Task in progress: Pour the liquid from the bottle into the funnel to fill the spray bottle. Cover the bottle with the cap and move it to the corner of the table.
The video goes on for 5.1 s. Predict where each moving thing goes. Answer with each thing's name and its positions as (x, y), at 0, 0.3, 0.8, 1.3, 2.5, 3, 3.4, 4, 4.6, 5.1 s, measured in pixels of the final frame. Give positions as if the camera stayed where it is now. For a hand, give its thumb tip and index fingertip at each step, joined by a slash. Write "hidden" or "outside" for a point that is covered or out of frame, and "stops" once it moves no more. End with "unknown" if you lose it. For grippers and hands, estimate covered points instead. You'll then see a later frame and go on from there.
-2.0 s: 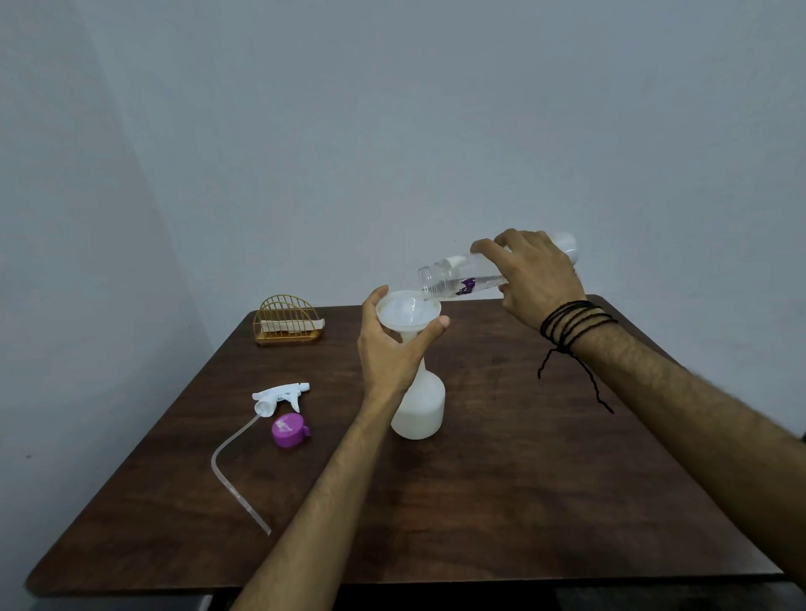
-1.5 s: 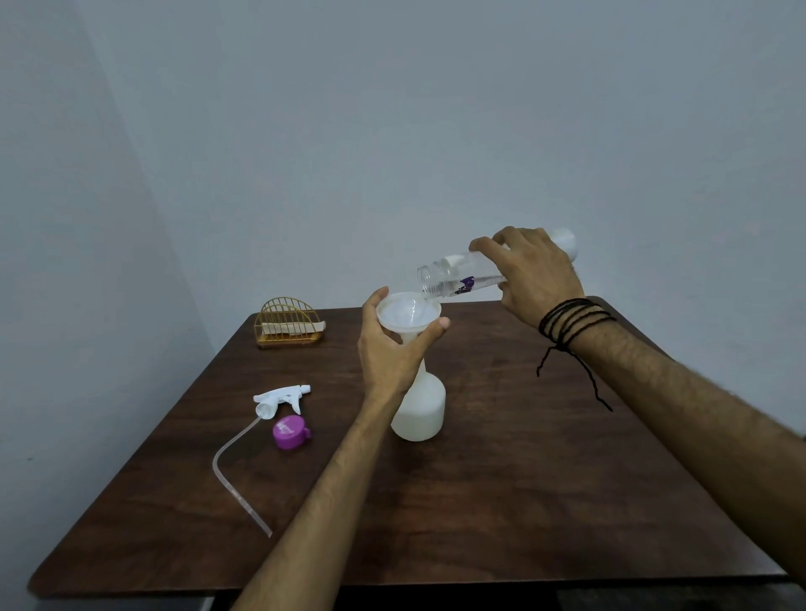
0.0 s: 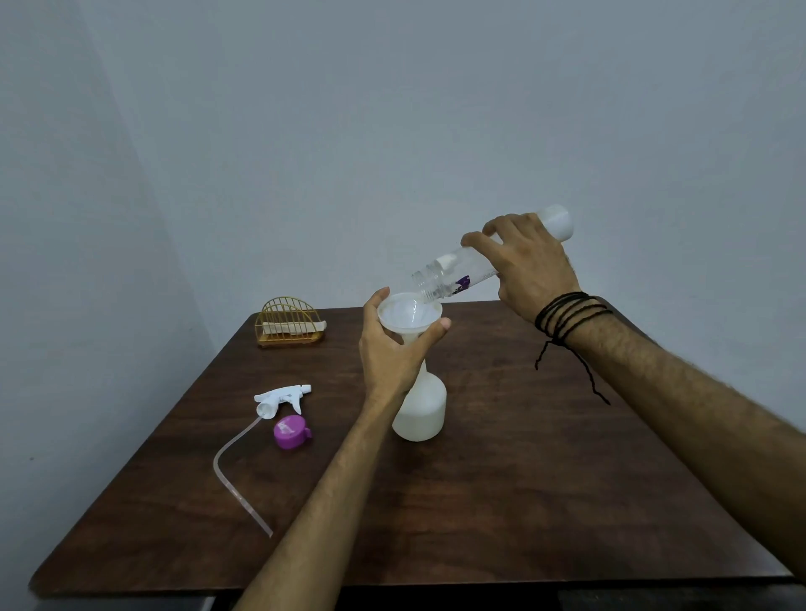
clear plastic water bottle: (489, 256) (485, 253) (480, 245) (471, 235) (484, 388) (400, 418) (365, 406) (353, 403) (349, 405) (344, 406)
purple bottle cap: (291, 432) (291, 432) (291, 432) (291, 432) (291, 432) (296, 420) (300, 411) (340, 331) (334, 340) (326, 342)
left hand: (445, 318)/(386, 288) (445, 318)/(386, 287) (445, 318)/(384, 287) (444, 317)/(385, 287) (443, 342)/(382, 301) (322, 409)/(293, 388) (312, 416)/(301, 394) (363, 339)/(356, 324) (378, 345)/(333, 332) (359, 359)/(339, 332)
right hand: (521, 274)/(479, 243) (519, 268)/(474, 241) (517, 249)/(469, 234) (489, 228)/(457, 227) (460, 409)/(480, 364) (382, 444)/(394, 397) (346, 433)/(360, 387) (332, 426)/(350, 376) (328, 429)/(346, 377) (325, 430)/(343, 379)

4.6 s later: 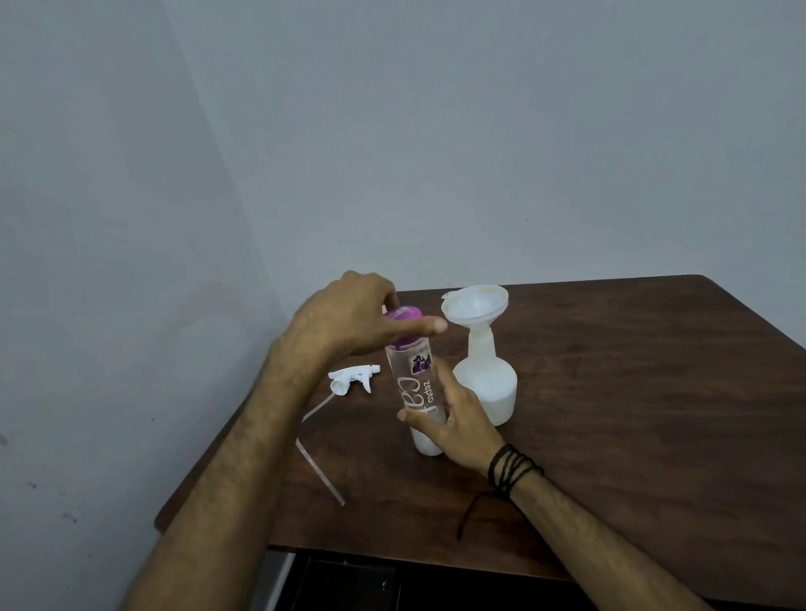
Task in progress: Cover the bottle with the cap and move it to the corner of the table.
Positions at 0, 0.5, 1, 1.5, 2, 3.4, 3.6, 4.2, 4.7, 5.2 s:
clear plastic water bottle: (417, 387) (412, 388) (412, 389) (411, 389) (415, 388) (612, 383) (648, 363) (650, 280) (633, 253) (633, 254)
purple bottle cap: (404, 321) (396, 323) (395, 330) (395, 328) (403, 326) (631, 316) (671, 293) (665, 224) (643, 205) (645, 205)
left hand: (448, 327)/(400, 314) (427, 341)/(407, 314) (412, 361)/(434, 312) (427, 353)/(430, 302) (445, 353)/(429, 316) (579, 406)/(572, 377) (587, 407)/(578, 379) (603, 349)/(578, 328) (603, 348)/(577, 324) (590, 367)/(571, 345)
right hand: (397, 409)/(414, 358) (394, 410)/(410, 361) (394, 412)/(409, 362) (395, 412)/(410, 359) (398, 410)/(413, 359) (572, 401)/(604, 359) (608, 390)/(643, 348) (624, 314)/(652, 294) (613, 288)/(635, 273) (595, 356)/(613, 325)

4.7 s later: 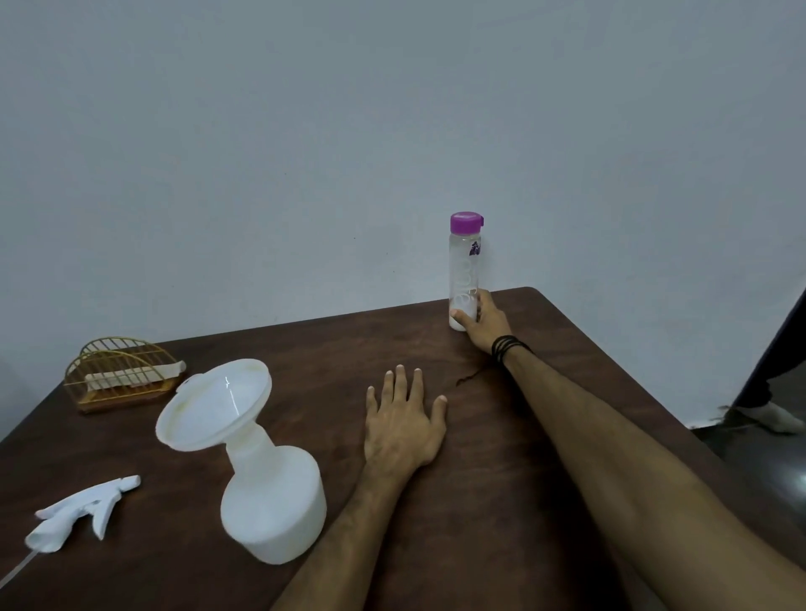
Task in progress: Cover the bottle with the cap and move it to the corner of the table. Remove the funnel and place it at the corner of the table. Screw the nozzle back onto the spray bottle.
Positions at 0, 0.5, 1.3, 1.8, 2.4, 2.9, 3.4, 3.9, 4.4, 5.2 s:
white plastic funnel: (215, 406) (215, 406) (215, 406) (226, 363) (494, 434) (527, 396) (510, 321) stops
left hand: (440, 394)/(414, 364) (425, 426)/(405, 395) (254, 550)/(212, 503) (297, 502)/(249, 455) (417, 513)/(412, 451) (466, 431)/(440, 395) (464, 383)/(437, 354) (460, 387)/(434, 359) (419, 506)/(419, 459) (66, 533)/(10, 509)
right hand: (451, 314)/(471, 293) (431, 409)/(449, 363) (264, 513)/(317, 426) (215, 407)/(249, 367) (495, 411)/(509, 407) (521, 383)/(529, 375) (512, 308)/(520, 299) (498, 332)/(525, 310) (430, 462)/(430, 426) (218, 594)/(231, 603)

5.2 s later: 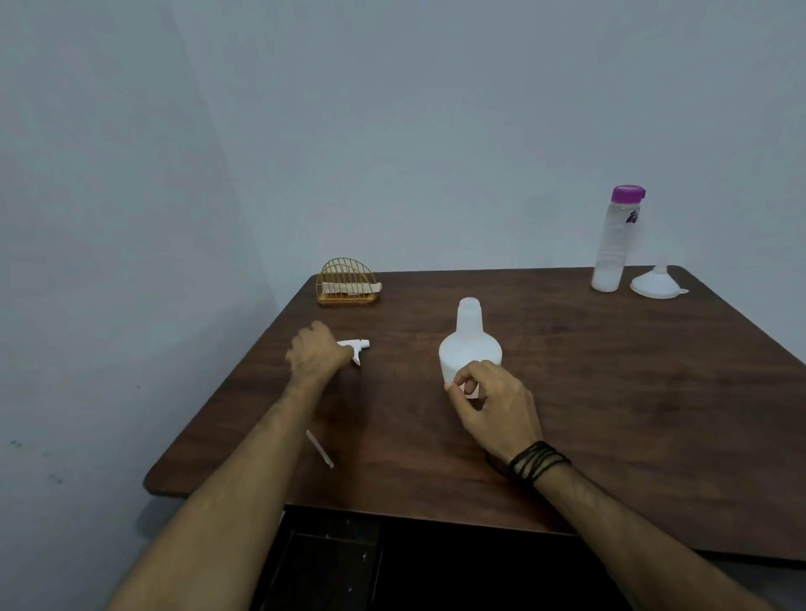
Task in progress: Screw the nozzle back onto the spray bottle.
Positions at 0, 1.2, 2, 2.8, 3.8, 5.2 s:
white spray nozzle with tube: (348, 348) (413, 126) (445, 89) (441, 61) (475, 270) (463, 295)
left hand: (349, 351)/(319, 334) (419, 146)/(431, 144) (456, 114)/(481, 107) (454, 90)/(485, 86) (479, 279)/(478, 271) (459, 304)/(463, 291)
right hand: (452, 385)/(461, 390) (485, 293)/(476, 285) (490, 289)/(463, 293) (487, 266)/(489, 258) (459, 323)/(467, 305) (464, 331)/(464, 325)

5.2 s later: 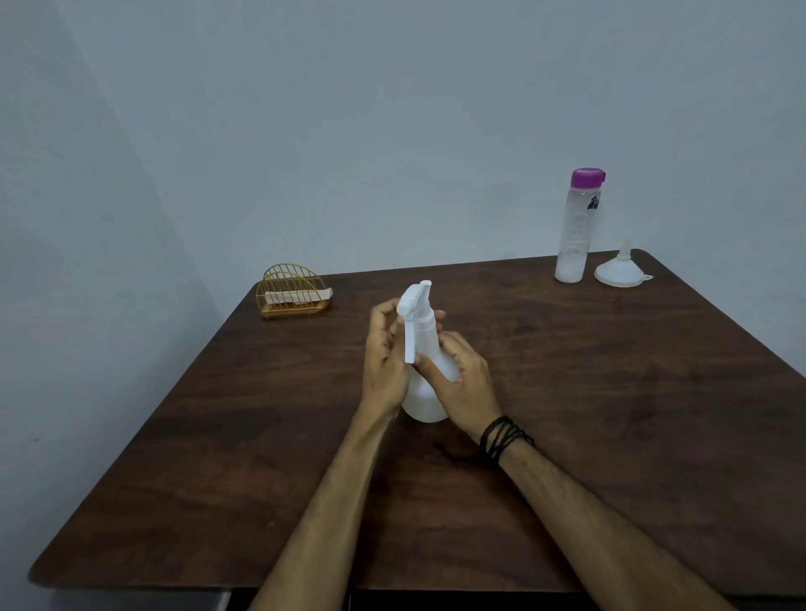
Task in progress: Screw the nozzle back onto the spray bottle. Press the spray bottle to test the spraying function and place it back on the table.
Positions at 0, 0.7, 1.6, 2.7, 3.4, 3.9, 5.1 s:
white spray bottle body: (428, 378) (431, 375) (429, 377) (475, 408) (525, 418) (537, 433) (580, 434)
white spray nozzle with tube: (416, 304) (411, 303) (404, 296) (452, 301) (462, 324) (457, 357) (492, 345)
left hand: (408, 320)/(412, 303) (417, 321)/(418, 306) (422, 316)/(433, 311) (497, 450)/(470, 380) (567, 435)/(531, 413) (571, 429)/(548, 422) (622, 434)/(592, 419)
right hand: (414, 352)/(417, 341) (417, 354)/(418, 344) (414, 354)/(418, 332) (429, 329)/(423, 297) (445, 337)/(443, 349) (446, 374)/(456, 391) (480, 362)/(504, 383)

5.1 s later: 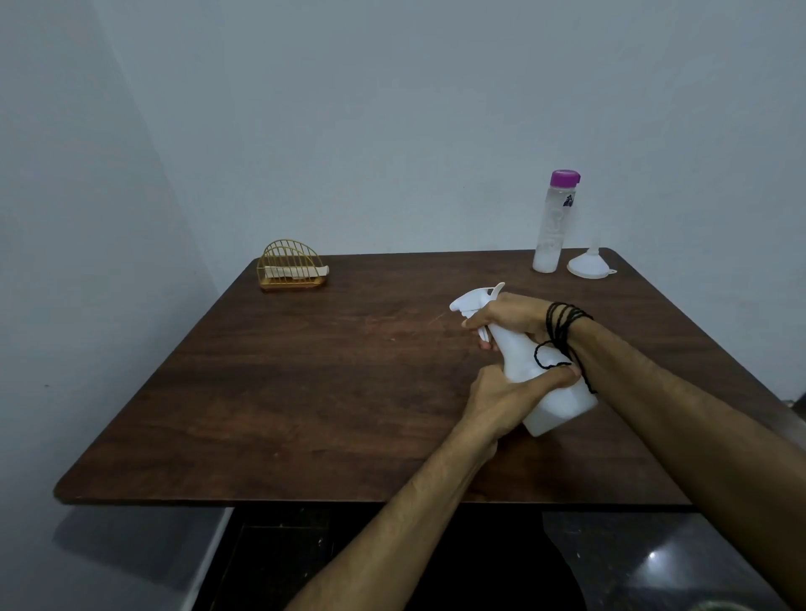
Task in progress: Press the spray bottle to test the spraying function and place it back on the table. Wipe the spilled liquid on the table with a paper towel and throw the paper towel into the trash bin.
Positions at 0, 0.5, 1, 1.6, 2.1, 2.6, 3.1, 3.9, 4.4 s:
white spray bottle body: (543, 382) (505, 314) (500, 254) (500, 249) (498, 248) stops
white spray nozzle with tube: (476, 301) (467, 236) (493, 192) (503, 194) (500, 193) stops
folded paper towel: (296, 271) (296, 271) (296, 271) (296, 271) (296, 271) (296, 271) (296, 271) (301, 262) (386, 250)
left hand: (575, 376)/(554, 372) (539, 322)/(510, 309) (517, 268)/(486, 251) (506, 261)/(481, 244) (489, 259)/(476, 238) (417, 284)/(403, 270) (329, 299)/(305, 291) (327, 298)/(303, 289) (341, 285)/(320, 277)
right hand: (464, 327)/(483, 343) (492, 292)/(484, 292) (512, 256)/(517, 249) (509, 245)/(518, 243) (518, 244)/(507, 244) (457, 274)/(457, 278) (361, 272)/(360, 267) (331, 250)/(327, 252) (409, 225)/(412, 226)

